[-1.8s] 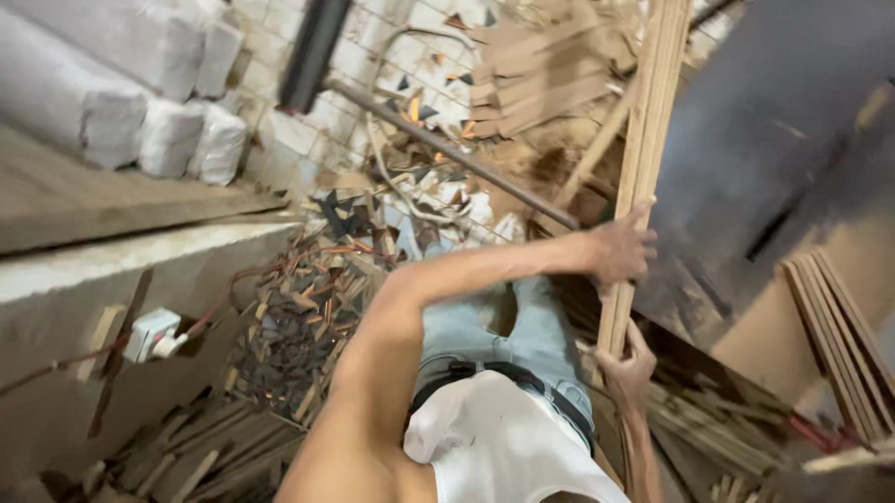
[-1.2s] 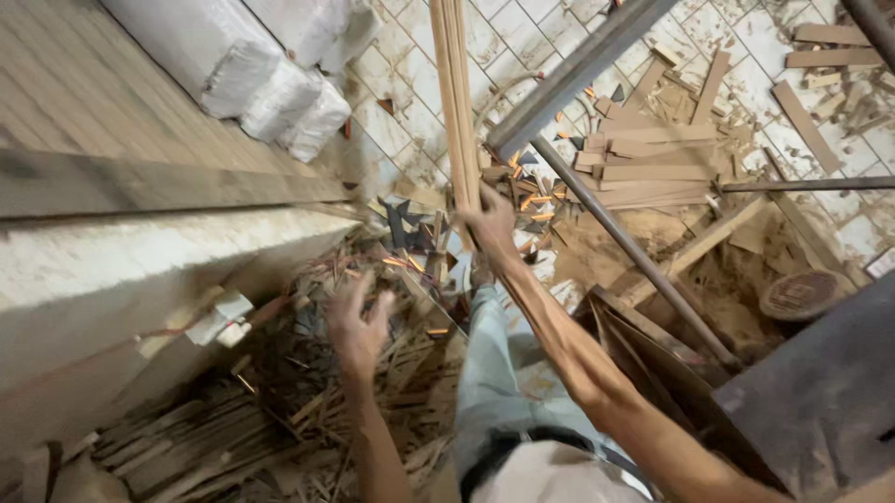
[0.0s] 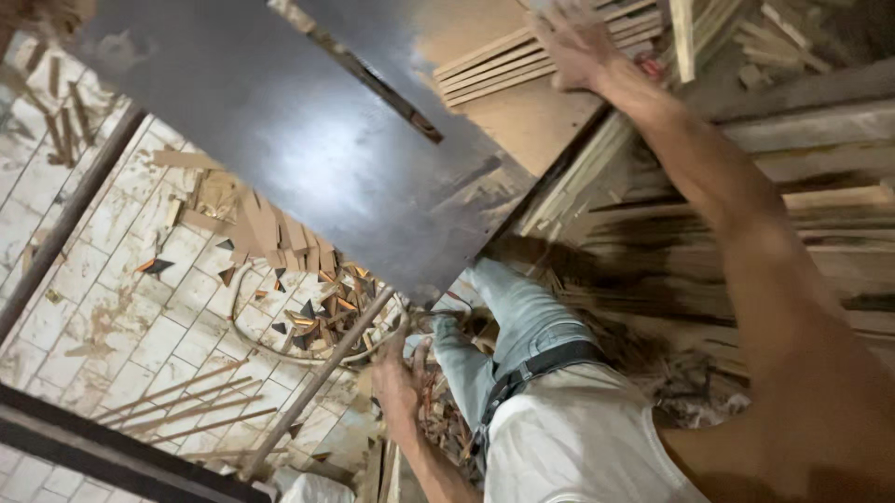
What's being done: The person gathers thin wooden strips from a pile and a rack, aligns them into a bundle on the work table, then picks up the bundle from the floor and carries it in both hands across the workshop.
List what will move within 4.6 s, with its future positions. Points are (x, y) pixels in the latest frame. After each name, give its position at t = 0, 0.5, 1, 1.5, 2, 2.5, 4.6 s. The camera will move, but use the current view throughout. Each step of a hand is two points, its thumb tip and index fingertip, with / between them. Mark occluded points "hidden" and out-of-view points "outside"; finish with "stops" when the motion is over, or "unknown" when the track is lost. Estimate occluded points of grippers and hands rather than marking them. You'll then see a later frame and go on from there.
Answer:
bundle of short wooden offcuts: (545, 50) (554, 103) (468, 351) (576, 407) hidden hidden hidden
bundle of long thin wooden strips: hidden hidden hidden hidden hidden (773, 333) (858, 308)
left hand: (424, 345)/(402, 325) (484, 264)/(452, 219) (420, 298)/(425, 281) (489, 306)/(482, 296) (410, 329)/(420, 330) (546, 310)/(543, 301) outside
right hand: (547, 66)/(527, 9) (539, 126)/(561, 82) (463, 400)/(474, 345) (533, 408)/(520, 390) (655, 402)/(638, 393) (792, 354)/(806, 347) outside

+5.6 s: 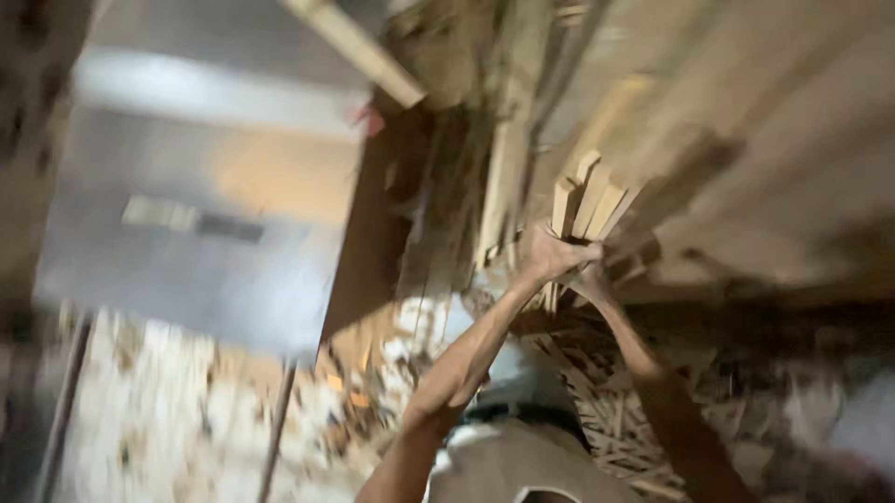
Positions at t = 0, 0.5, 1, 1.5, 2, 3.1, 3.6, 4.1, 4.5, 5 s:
bundle of long thin wooden strips: (576, 231) (279, 477) (284, 301) (273, 311) (247, 356) (246, 375) (245, 381) stops
left hand: (599, 244)/(591, 225) outside outside (230, 497)/(223, 485) outside outside outside outside outside outside
right hand: (552, 258)/(544, 245) (334, 455)/(323, 436) (274, 433)/(262, 425) (246, 426)/(245, 425) (228, 435)/(220, 439) (241, 446)/(239, 443) (238, 448)/(230, 455) (245, 448)/(229, 449) (244, 450)/(231, 457) (234, 459)/(221, 466)

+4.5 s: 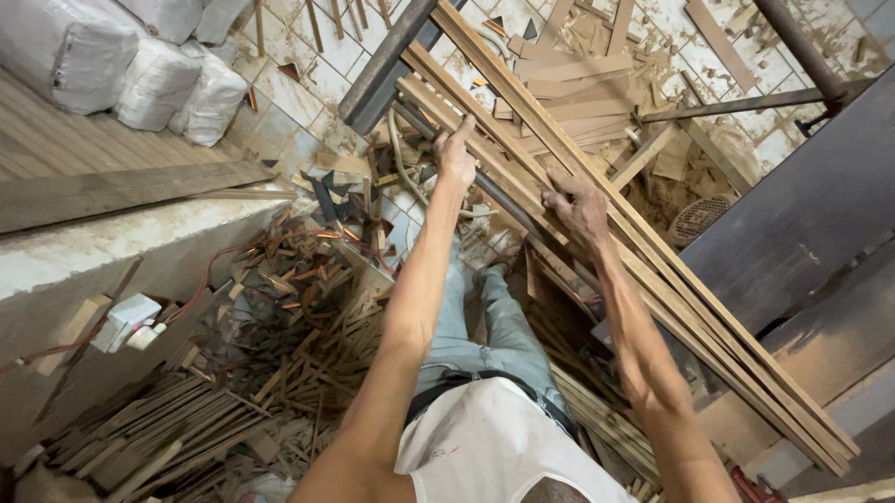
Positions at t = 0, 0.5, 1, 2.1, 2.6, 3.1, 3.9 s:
left hand: (474, 97)/(469, 91) (461, 94)/(458, 103) (451, 99)/(468, 104) (452, 49)/(479, 62) (477, 46)/(487, 48) (483, 60)/(470, 46) (484, 61)/(480, 57)
right hand: (547, 190)/(548, 166) (547, 182)/(547, 155) (540, 183)/(540, 193) (548, 170)/(546, 157) (561, 150)/(576, 129) (554, 158)/(549, 145) (561, 166)/(557, 139)

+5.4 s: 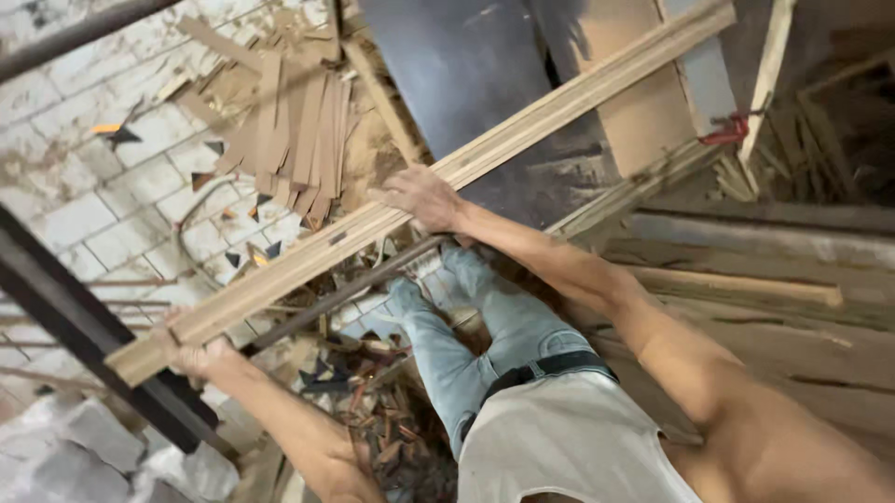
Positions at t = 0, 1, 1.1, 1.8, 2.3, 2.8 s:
bundle of long thin wooden strips: (434, 189) (479, 152) (479, 155) (465, 151) (465, 144) (453, 131)
left hand: (135, 313)/(141, 303) (408, 221)/(368, 184) (351, 246)/(315, 213) (310, 254)/(289, 231) (384, 215)/(336, 186) (366, 200)/(322, 173)
right hand: (399, 208)/(363, 186) (556, 114)/(552, 91) (557, 116)/(551, 90) (561, 126)/(554, 92) (557, 106)/(553, 87) (557, 93)/(553, 74)

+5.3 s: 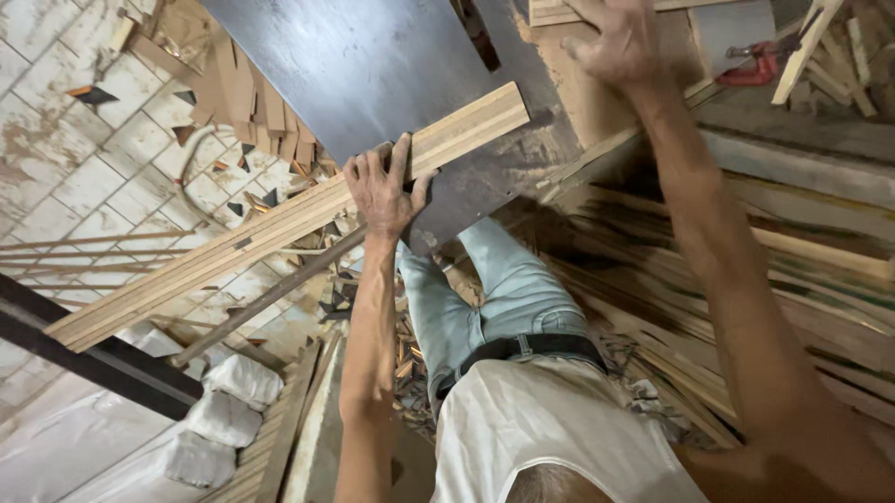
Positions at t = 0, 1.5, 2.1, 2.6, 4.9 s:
bundle of long thin wooden strips: (294, 218) (288, 213) (331, 224) (218, 343) hidden
bundle of short wooden offcuts: hidden outside outside outside (586, 37)
left hand: (434, 170)/(404, 136) (437, 159)/(403, 121) (464, 180)/(457, 169) (251, 424)/(244, 421) (367, 312)/(372, 308)

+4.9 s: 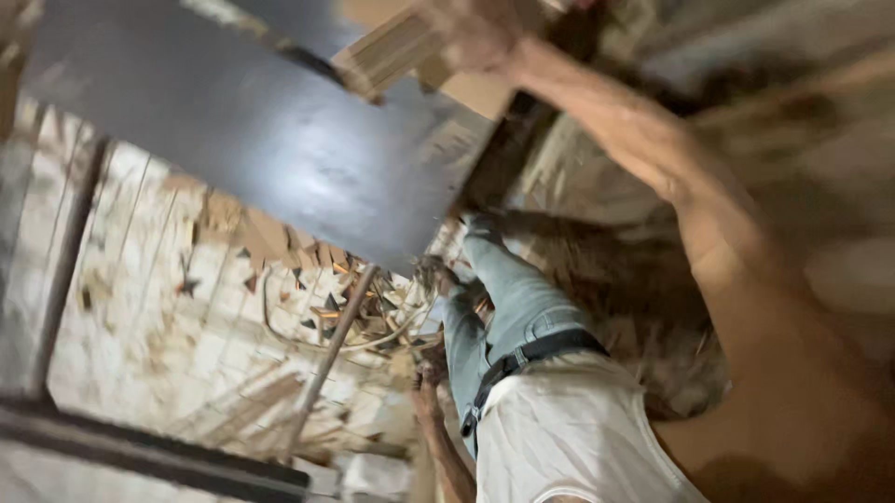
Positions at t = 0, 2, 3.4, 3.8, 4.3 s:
left hand: (426, 352)/(431, 347) outside outside outside outside
right hand: (455, 65)/(409, 23) outside outside outside outside

